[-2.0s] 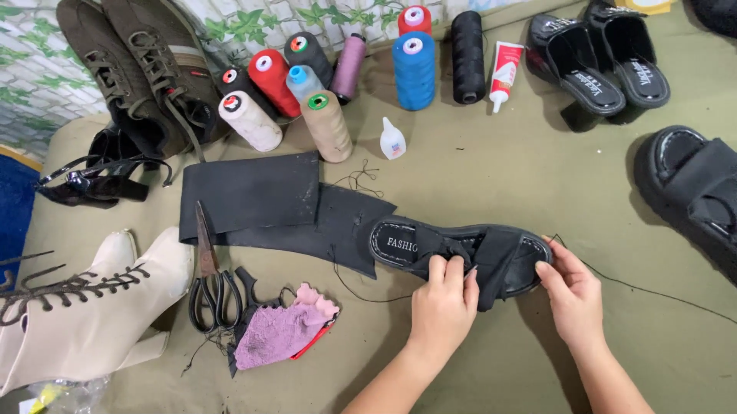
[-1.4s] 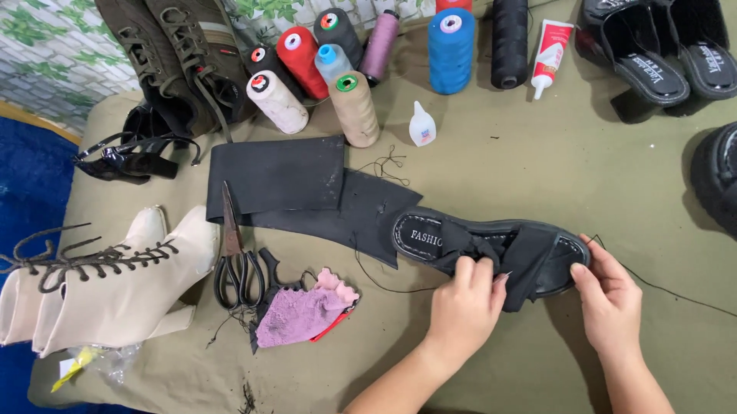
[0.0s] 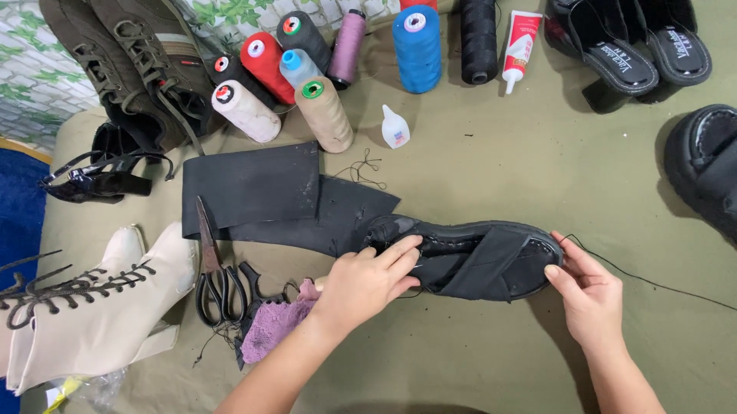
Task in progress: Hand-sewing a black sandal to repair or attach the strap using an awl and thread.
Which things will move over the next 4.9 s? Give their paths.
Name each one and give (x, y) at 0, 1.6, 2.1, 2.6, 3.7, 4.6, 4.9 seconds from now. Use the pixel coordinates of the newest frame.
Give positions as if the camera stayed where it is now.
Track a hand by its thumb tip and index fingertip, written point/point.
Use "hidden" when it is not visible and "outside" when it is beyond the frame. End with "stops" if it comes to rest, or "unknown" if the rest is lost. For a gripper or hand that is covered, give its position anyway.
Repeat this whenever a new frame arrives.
black strappy platform sandal: (463, 260) (464, 264) (460, 261) (449, 272) (445, 276) (449, 272) (455, 276)
wooden-handled awl: (326, 283) hidden hidden (347, 362) hidden (354, 348) (376, 232)
right hand: (549, 269)/(561, 239) (551, 274)/(561, 239) (550, 268)/(558, 236) (543, 266)/(548, 251) (542, 264)/(555, 273) (530, 295)/(541, 266) (523, 301)/(518, 280)

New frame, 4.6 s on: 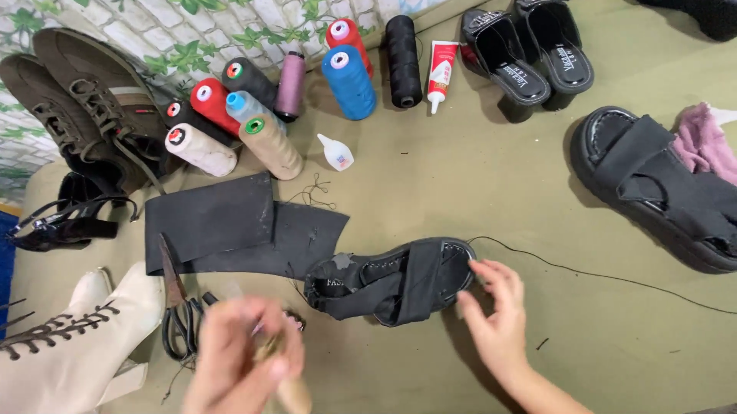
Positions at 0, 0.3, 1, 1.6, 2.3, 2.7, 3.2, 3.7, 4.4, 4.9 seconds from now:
black strappy platform sandal: (391, 282) (396, 284) (402, 293) (392, 278) stops
wooden-handled awl: (274, 356) (319, 252) (364, 268) (430, 293) (429, 285) (436, 286) (438, 288) (434, 292) (438, 291) (442, 291)
left hand: (285, 352)/(272, 313) (330, 251)/(317, 232) (371, 283)/(379, 247) (439, 301)/(437, 276) (432, 293)/(434, 277) (431, 300)/(439, 267) (432, 301)/(439, 268) (446, 311)/(434, 262) (444, 302)/(417, 299) (448, 306)/(418, 299)
right hand: (464, 295)/(471, 267) (459, 301)/(452, 282) (484, 314)/(476, 305) (470, 308)/(466, 291) (469, 308)/(466, 291) (469, 308)/(466, 291) (469, 309)/(465, 293) (469, 309)/(465, 293) (455, 308)/(466, 289) (451, 307)/(465, 287)

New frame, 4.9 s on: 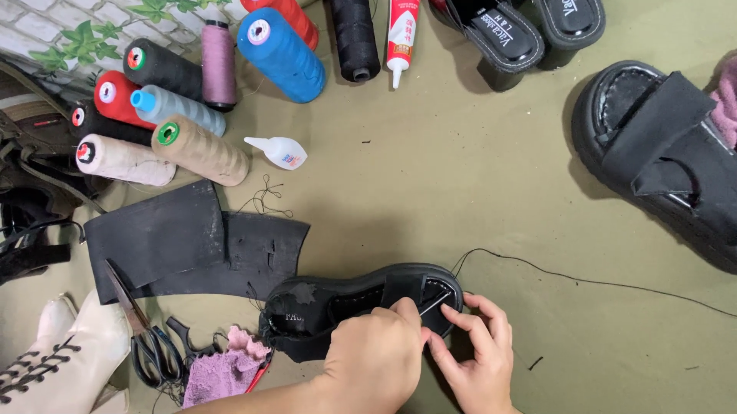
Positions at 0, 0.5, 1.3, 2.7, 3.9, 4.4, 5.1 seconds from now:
wooden-handled awl: (419, 316) (420, 315) (432, 308) (431, 311) (435, 307) (440, 304) (419, 335)
left hand: (427, 333)/(390, 329) (428, 330)/(389, 327) (410, 329)/(398, 324) (440, 322)/(410, 327) (445, 319)/(414, 325) (431, 327)/(421, 319) (427, 347)/(402, 343)
right hand: (430, 333)/(445, 311) (429, 332)/(450, 310) (434, 323)/(451, 305) (439, 320)/(451, 304) (440, 321)/(448, 305) (443, 323)/(448, 310) (451, 344)/(474, 293)

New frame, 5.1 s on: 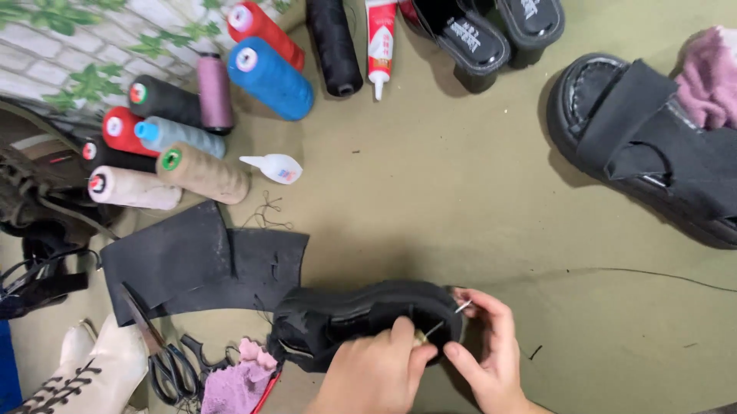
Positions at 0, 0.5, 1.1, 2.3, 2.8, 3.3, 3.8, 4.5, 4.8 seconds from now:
black strappy platform sandal: (366, 320) (334, 362) (311, 360) (318, 347) (334, 345) (333, 339) (292, 365) (275, 363) (281, 354)
wooden-handled awl: (419, 338) (355, 389) (336, 390) (362, 367) (381, 369) (376, 363) (316, 390) outside (292, 404)
long black thread: (599, 270) (599, 270) (599, 270) (509, 252) (472, 237) (493, 263) (543, 316) (485, 338) (485, 338)
left hand: (427, 350)/(403, 346) (361, 404)/(351, 384) (331, 409)/(339, 393) (386, 380)/(343, 385) (404, 382)/(363, 379) (396, 377)/(358, 380) (331, 397)/(297, 362) outside/(267, 374) outside/(289, 349)
right hand: (449, 346)/(470, 295) outside/(383, 357) (414, 378)/(433, 269) (419, 285)/(419, 284) (445, 313)/(458, 300) (447, 332)/(452, 317) (389, 344)/(354, 335) (342, 366)/(346, 317) (345, 352)/(352, 305)

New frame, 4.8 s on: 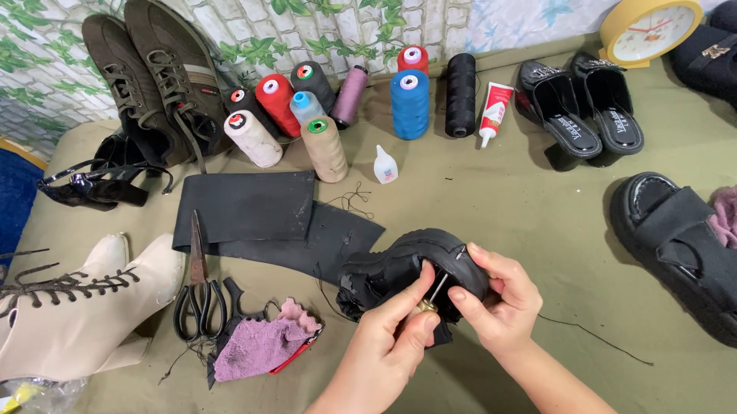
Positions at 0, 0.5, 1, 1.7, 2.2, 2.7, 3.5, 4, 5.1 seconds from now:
black strappy platform sandal: (412, 274) (400, 279) (396, 280) (396, 282) (397, 277) (408, 276) (415, 275) (418, 270) (448, 271)
wooden-handled awl: (426, 306) (394, 311) (396, 314) (400, 309) (410, 295) (430, 290) (440, 285) hidden (433, 265)
left hand: (431, 319)/(430, 267) (405, 321)/(405, 273) (415, 317)/(389, 268) (401, 333)/(402, 270) (406, 325)/(411, 262) (418, 321)/(434, 262) (422, 316)/(445, 259) (429, 326)/(445, 265) (465, 298)/(425, 237)
right hand: (457, 291)/(476, 254) (434, 301)/(455, 259) (424, 306)/(446, 265) (429, 305)/(449, 265) (435, 293)/(454, 253) (453, 290)/(470, 256) (459, 286)/(476, 253) (467, 276)/(484, 239) (521, 271)/(525, 254)

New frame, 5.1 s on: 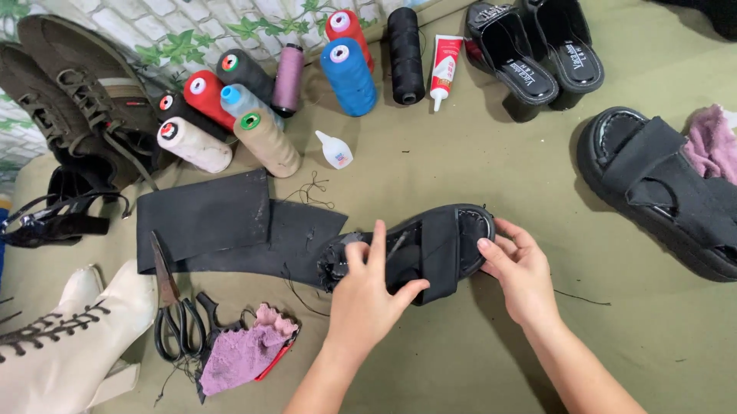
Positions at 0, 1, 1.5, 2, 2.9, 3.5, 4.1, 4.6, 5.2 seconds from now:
black strappy platform sandal: (412, 253) (383, 344) (352, 278) (365, 277) (372, 274) stops
wooden-handled awl: (389, 253) (222, 336) (260, 306) (280, 301) (382, 266) (383, 252) (396, 206) (400, 205) (415, 226)
long black thread: (564, 293) (530, 290) (546, 261) (522, 272) (554, 287) stops
left hand: (425, 283)/(377, 224) (257, 319)/(261, 325) (284, 287)/(285, 303) (306, 274)/(301, 292) (394, 271)/(387, 267) (388, 257)/(388, 262) (405, 210)/(405, 213) (402, 214)/(402, 213) (425, 227)/(425, 229)
right hand: (485, 242)/(491, 221) (482, 292)/(466, 206) (725, 339)/(697, 296) (569, 264)/(558, 251) (433, 231)/(429, 225) (442, 220)/(438, 217) (442, 223)/(437, 218) (441, 221)/(442, 206) (437, 220)/(437, 208)

